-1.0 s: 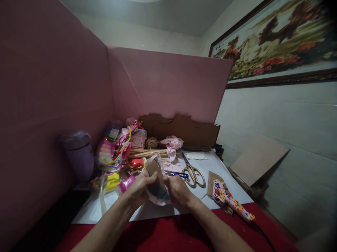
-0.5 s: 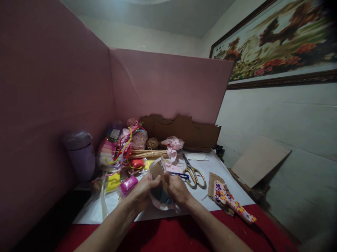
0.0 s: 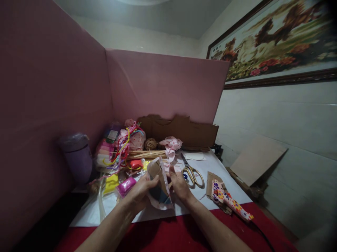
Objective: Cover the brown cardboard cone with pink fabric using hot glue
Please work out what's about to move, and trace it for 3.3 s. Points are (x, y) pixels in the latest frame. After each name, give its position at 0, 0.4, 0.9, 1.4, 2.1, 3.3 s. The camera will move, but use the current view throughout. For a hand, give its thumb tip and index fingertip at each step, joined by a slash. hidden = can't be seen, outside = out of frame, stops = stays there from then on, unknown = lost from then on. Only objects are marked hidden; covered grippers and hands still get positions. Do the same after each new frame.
cardboard piece covered in pink fabric: (158, 184) (156, 182) (154, 178) (144, 172) (153, 184) (152, 190)
left hand: (163, 177)/(163, 174) (159, 175)/(158, 170) (156, 173)/(155, 164) (147, 168)/(146, 163) (150, 178)/(146, 169) (106, 178)/(105, 178)
right hand: (167, 167)/(168, 185) (166, 167)/(166, 184) (163, 170)/(163, 187) (167, 167)/(164, 177) (166, 169)/(166, 179) unknown

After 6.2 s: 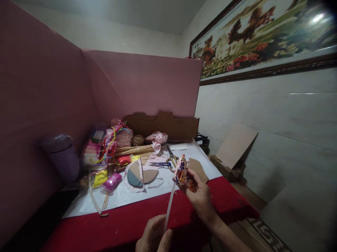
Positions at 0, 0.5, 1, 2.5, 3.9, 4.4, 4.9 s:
cardboard piece covered in pink fabric: (135, 174) (135, 174) (135, 174) (135, 171) (146, 163) (127, 155) (127, 156)
floral hot glue gun: (183, 174) (174, 173) (174, 164) (156, 166) (165, 157) (158, 164) (156, 168)
long translucent glue stick: hidden hidden (216, 167) (190, 170) (195, 177) (196, 182) (197, 179)
right hand: (180, 182)/(183, 170) (170, 185)/(172, 176) (173, 159)/(172, 164) (148, 168)/(150, 170) (156, 162)/(158, 164) (153, 172)/(153, 174) (151, 173)/(157, 186)

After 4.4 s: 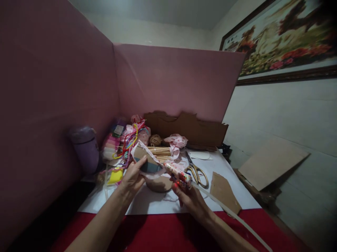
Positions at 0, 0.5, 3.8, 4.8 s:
long translucent glue stick: (233, 214) (234, 209) hidden (233, 202)
right hand: (174, 184)/(171, 185) (170, 184)/(174, 200) unknown

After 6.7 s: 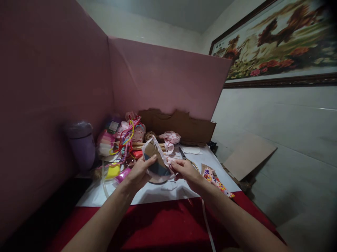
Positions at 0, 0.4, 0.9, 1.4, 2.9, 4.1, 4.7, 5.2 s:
cardboard piece covered in pink fabric: (157, 160) (156, 158) (156, 158) (157, 158) (156, 160) (163, 167) (170, 177) (170, 176)
left hand: (159, 157)/(160, 153) (158, 156)/(160, 154) (160, 156)/(160, 155) (160, 156)/(159, 154) (161, 157)/(159, 155) (167, 163)/(168, 163) (175, 174)/(177, 176) (174, 172)/(176, 171)
right hand: (170, 161)/(170, 170) (167, 158)/(167, 170) (166, 161)/(173, 173) (168, 161)/(173, 176) (168, 163)/(171, 175) (170, 163)/(173, 177) (179, 154)/(178, 166) (179, 157)/(178, 169)

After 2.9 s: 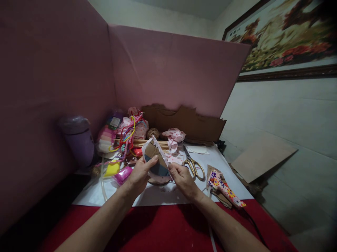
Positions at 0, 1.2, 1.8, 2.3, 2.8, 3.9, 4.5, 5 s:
cardboard piece covered in pink fabric: (156, 160) (163, 168) (170, 180) (171, 179) (168, 170) (168, 187) (167, 188) (166, 182)
left hand: (161, 157)/(160, 154) (168, 164)/(168, 163) (176, 177)/(178, 179) (175, 175)/(177, 173) (174, 172)/(174, 173) (167, 163)/(170, 165) (163, 162)/(166, 164) (159, 157)/(166, 162)
right hand: (169, 164)/(172, 176) (171, 164)/(175, 179) (182, 155)/(180, 167) (181, 157)/(181, 171) (175, 164)/(175, 173) (166, 177)/(167, 183) (167, 177)/(169, 184) (168, 175)/(169, 179)

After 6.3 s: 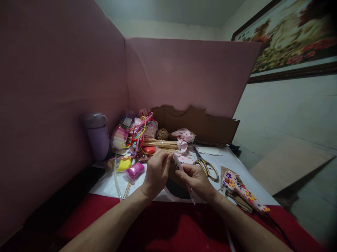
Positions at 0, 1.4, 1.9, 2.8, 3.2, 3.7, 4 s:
cardboard piece covered in pink fabric: (178, 182) (180, 195) (179, 190) (174, 190) stops
left hand: (172, 156)/(174, 159) (177, 162)/(181, 163) (177, 164)/(187, 161) (179, 165)/(178, 158) (182, 166)/(182, 164) (181, 166)/(186, 168) (181, 167)/(186, 170)
right hand: (175, 171)/(178, 179) (177, 166)/(179, 173) (181, 164)/(181, 170) (184, 160)/(185, 173) (183, 160)/(185, 173) (188, 154)/(186, 171) (184, 158)/(187, 172)

